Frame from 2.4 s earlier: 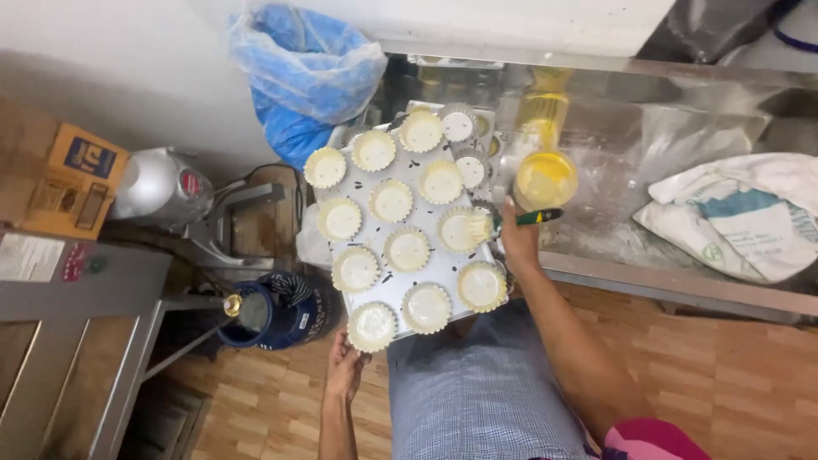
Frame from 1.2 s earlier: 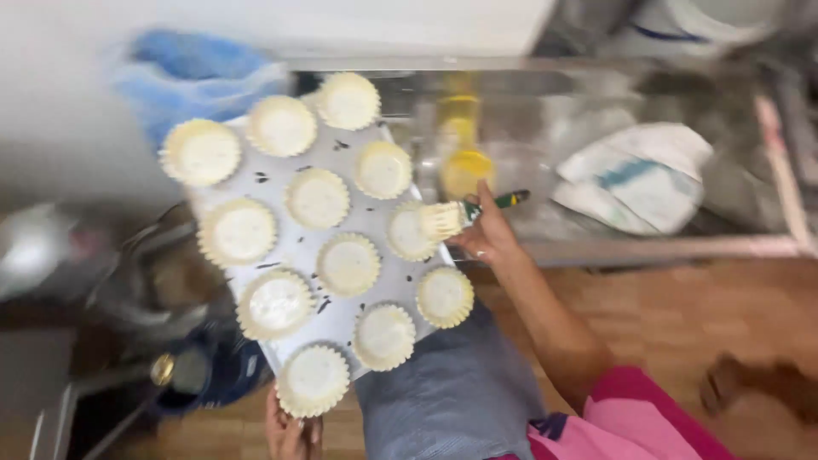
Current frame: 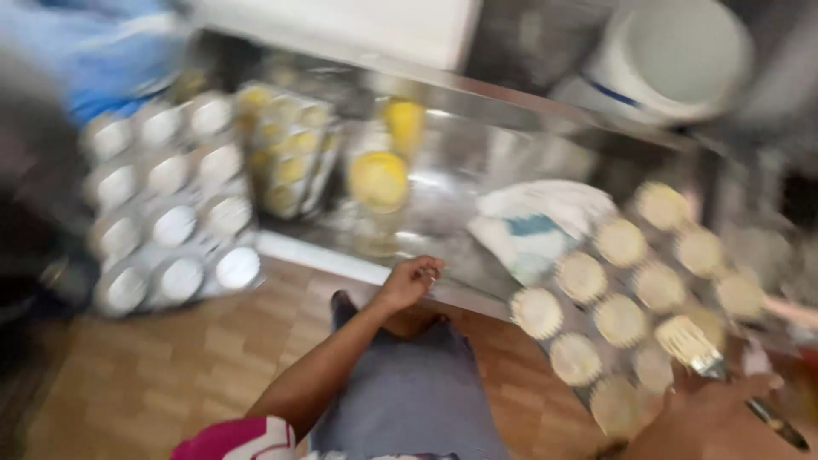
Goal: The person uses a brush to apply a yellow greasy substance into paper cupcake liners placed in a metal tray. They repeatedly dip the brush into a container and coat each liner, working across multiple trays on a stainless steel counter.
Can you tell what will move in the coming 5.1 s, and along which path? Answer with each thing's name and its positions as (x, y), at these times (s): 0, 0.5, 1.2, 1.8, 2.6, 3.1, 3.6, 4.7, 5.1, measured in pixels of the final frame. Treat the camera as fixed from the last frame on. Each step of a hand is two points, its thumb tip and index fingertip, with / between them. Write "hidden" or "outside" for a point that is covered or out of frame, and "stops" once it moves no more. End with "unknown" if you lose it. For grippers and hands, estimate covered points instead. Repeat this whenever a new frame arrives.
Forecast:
green-handled pastry brush: (726, 377) (364, 187) (414, 173) (402, 184) (393, 176) (390, 156) (123, 277) (190, 301) (158, 270)
metal tray of fully greased cream-colored fluted cups: (636, 300) (611, 289) stops
chipped metal tray of silvery-white fluted cups: (173, 204) (173, 204) (173, 204) (173, 204) (173, 204) (173, 204) (173, 204) (143, 197) (162, 193)
left hand: (432, 277)/(443, 265) (142, 317)/(128, 306) (243, 212)/(252, 201) (361, 182)/(358, 168) (358, 183)/(363, 172) (308, 179)/(318, 165) (121, 320)/(129, 302) (135, 299)/(146, 292) (134, 298)/(141, 289)
right hand: (739, 360)/(730, 348) (347, 175)/(354, 183) (404, 161)/(408, 170) (396, 177)/(399, 185) (378, 163)/(380, 173) (383, 142)/(386, 153) (105, 277)/(108, 281) (182, 292)/(182, 285) (144, 265)/(153, 273)

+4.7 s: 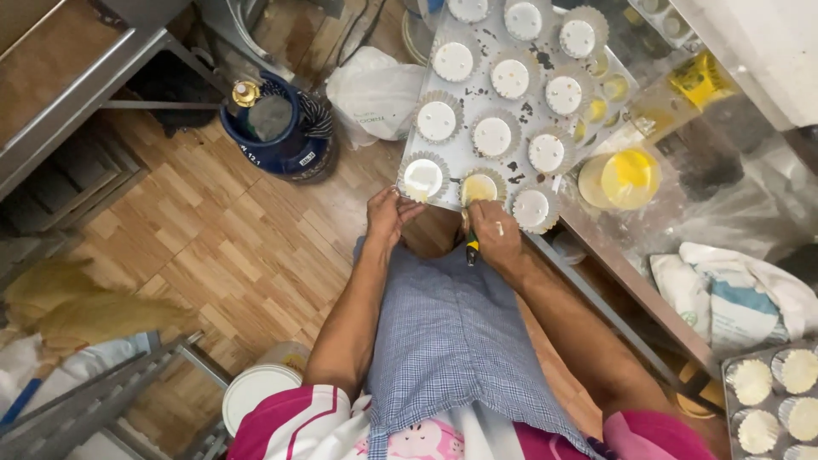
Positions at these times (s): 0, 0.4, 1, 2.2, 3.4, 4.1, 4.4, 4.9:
green-handled pastry brush: (476, 227) (537, 206) (743, 245) (622, 181) (674, 201) (601, 213) (589, 177) (618, 125)
yellow plastic tub of grease: (620, 180) (620, 180) (620, 180) (631, 176) stops
left hand: (398, 190)/(401, 186) (396, 188)/(396, 180) (404, 159)/(405, 148) (608, 174)/(610, 159) (525, 257)/(533, 258) (498, 231)/(485, 221) (491, 224)/(475, 207) (491, 222)/(480, 209)
right hand: (471, 215)/(474, 208) (526, 194)/(521, 204) (749, 232)/(737, 236) (613, 166)/(606, 172) (670, 176)/(646, 189) (594, 196)/(583, 202) (575, 163)/(575, 171) (604, 106)/(593, 119)

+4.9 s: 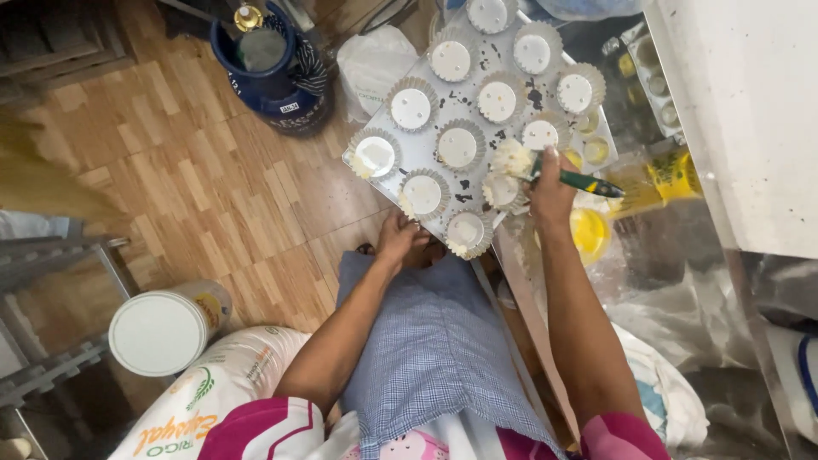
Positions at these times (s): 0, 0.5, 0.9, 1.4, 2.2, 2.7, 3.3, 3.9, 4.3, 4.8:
green-handled pastry brush: (557, 174) (455, 161) (523, 143) (431, 122) (489, 101) (691, 258) (561, 241) (565, 238) (627, 256) (427, 124)
yellow plastic tub of grease: (585, 234) (585, 234) (585, 234) (585, 234) (585, 234) (585, 234) (590, 231) (567, 232) (583, 224) (583, 224)
left hand: (415, 225)/(410, 209) (403, 221)/(397, 202) (392, 219)/(385, 197) (368, 187)/(358, 165) (370, 192)/(360, 178) (453, 256)/(460, 256) (566, 220)/(579, 198) (545, 215)/(553, 209) (582, 242)/(593, 236) (341, 167)/(352, 154)
right hand: (550, 150)/(539, 159) (435, 160)/(444, 167) (506, 121)/(500, 150) (409, 110)/(419, 117) (465, 98)/(480, 106) (694, 235)/(666, 253) (570, 231)/(558, 239) (575, 225)/(561, 226) (645, 244)/(629, 248) (409, 113)/(415, 113)

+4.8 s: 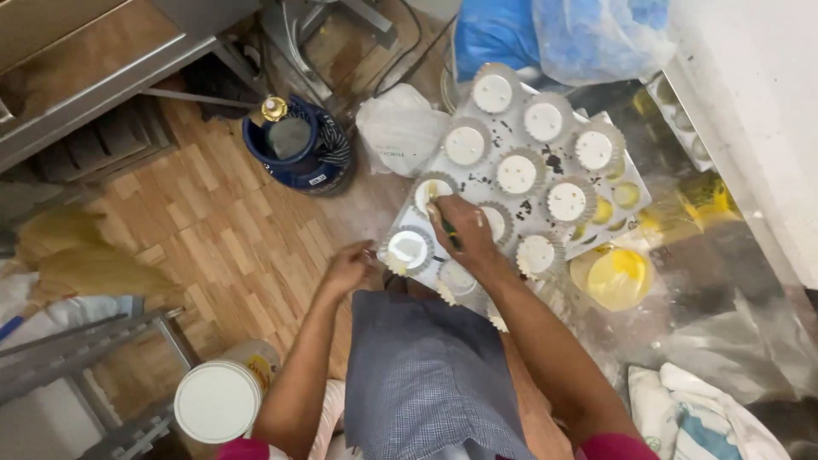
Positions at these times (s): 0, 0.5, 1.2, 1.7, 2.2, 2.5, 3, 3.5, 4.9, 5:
green-handled pastry brush: (445, 221) (510, 172) (508, 136) (733, 333) (601, 283) (604, 275) (594, 276) (662, 308) (562, 116) (528, 107)
yellow plastic tub of grease: (612, 277) (612, 277) (612, 277) (612, 277) (628, 272) (622, 272) (626, 274) (643, 278) (630, 263) (630, 263)
left hand: (366, 258)/(376, 241) (387, 262)/(391, 244) (384, 267)/(392, 241) (416, 226)/(424, 215) (601, 269)/(596, 258) (594, 261)/(601, 248) (598, 262)/(605, 254) (616, 270)/(617, 259) (411, 232)/(417, 215) (414, 233)/(421, 216)
right hand: (427, 213)/(432, 212) (493, 149)/(487, 171) (485, 120)/(486, 155) (746, 314)/(727, 324) (607, 273)/(604, 275) (612, 260)/(602, 268) (602, 260)/(591, 262) (679, 292)/(654, 292) (546, 98)/(536, 117) (509, 92)/(511, 97)

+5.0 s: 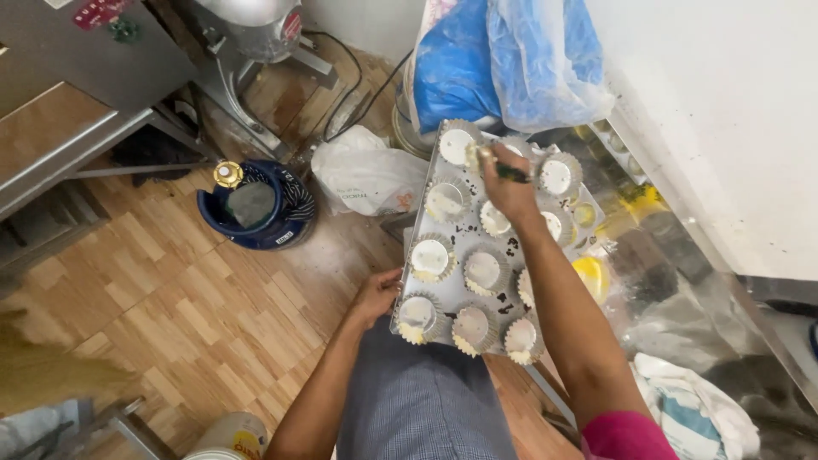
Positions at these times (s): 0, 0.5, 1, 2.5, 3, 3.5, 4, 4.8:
green-handled pastry brush: (498, 166) (483, 143) (683, 308) (575, 292) (589, 295) (641, 283) (561, 240) (704, 321)
chipped metal tray of silvery-white fluted cups: (489, 243) (493, 244) (506, 242) (506, 242) (506, 242) (506, 242) (495, 242) (505, 245)
yellow plastic tub of grease: (591, 277) (591, 277) (591, 277) (602, 300) (600, 300) (591, 295) stops
left hand: (402, 289)/(405, 269) (409, 292)/(412, 272) (516, 272)/(529, 261) (582, 301)/(577, 284) (581, 304)/(575, 288) (570, 298)/(581, 282) (425, 290)/(419, 301) (463, 276)/(470, 258)
right hand: (479, 154)/(481, 157) (456, 146)/(455, 151) (687, 289)/(669, 298) (564, 289)/(563, 296) (578, 285)/(571, 291) (629, 268)/(622, 275) (553, 241)/(561, 236) (698, 300)/(689, 314)

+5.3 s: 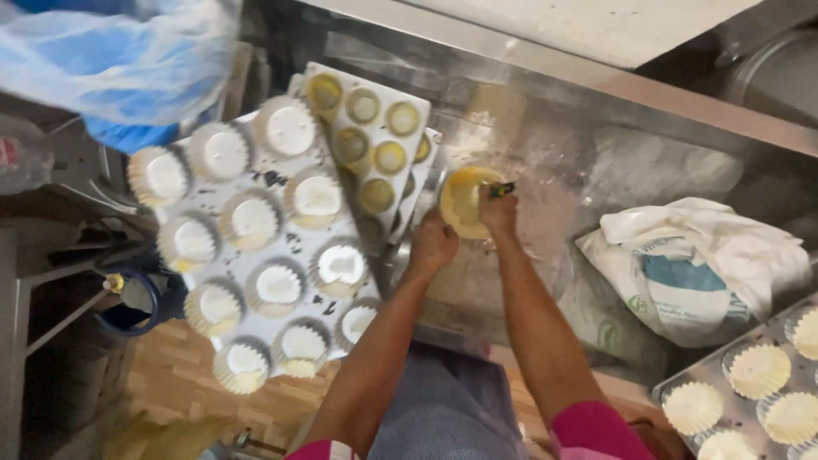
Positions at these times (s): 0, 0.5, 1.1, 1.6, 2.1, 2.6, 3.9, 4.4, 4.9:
green-handled pastry brush: (495, 190) (484, 193) (478, 188) (490, 187) (511, 190) (301, 152) (477, 187) (480, 189) (487, 195)
yellow plastic tub of grease: (473, 202) (476, 188) (481, 187) (488, 185) (482, 185) (464, 190) (464, 190) (482, 175) (482, 178)
left hand: (451, 223)/(444, 204) (440, 204)/(442, 173) (447, 200)/(445, 182) (452, 203)/(454, 183) (450, 204)/(438, 191) (206, 312)/(192, 307) (451, 225)/(431, 206) (449, 212)/(440, 185) (446, 213)/(442, 192)
right hand: (481, 184)/(490, 195) (474, 179)/(476, 189) (466, 178)/(470, 182) (470, 175)/(469, 183) (490, 180)/(491, 184) (288, 161)/(271, 140) (468, 187)/(474, 185) (459, 188)/(467, 189) (467, 185)/(465, 187)

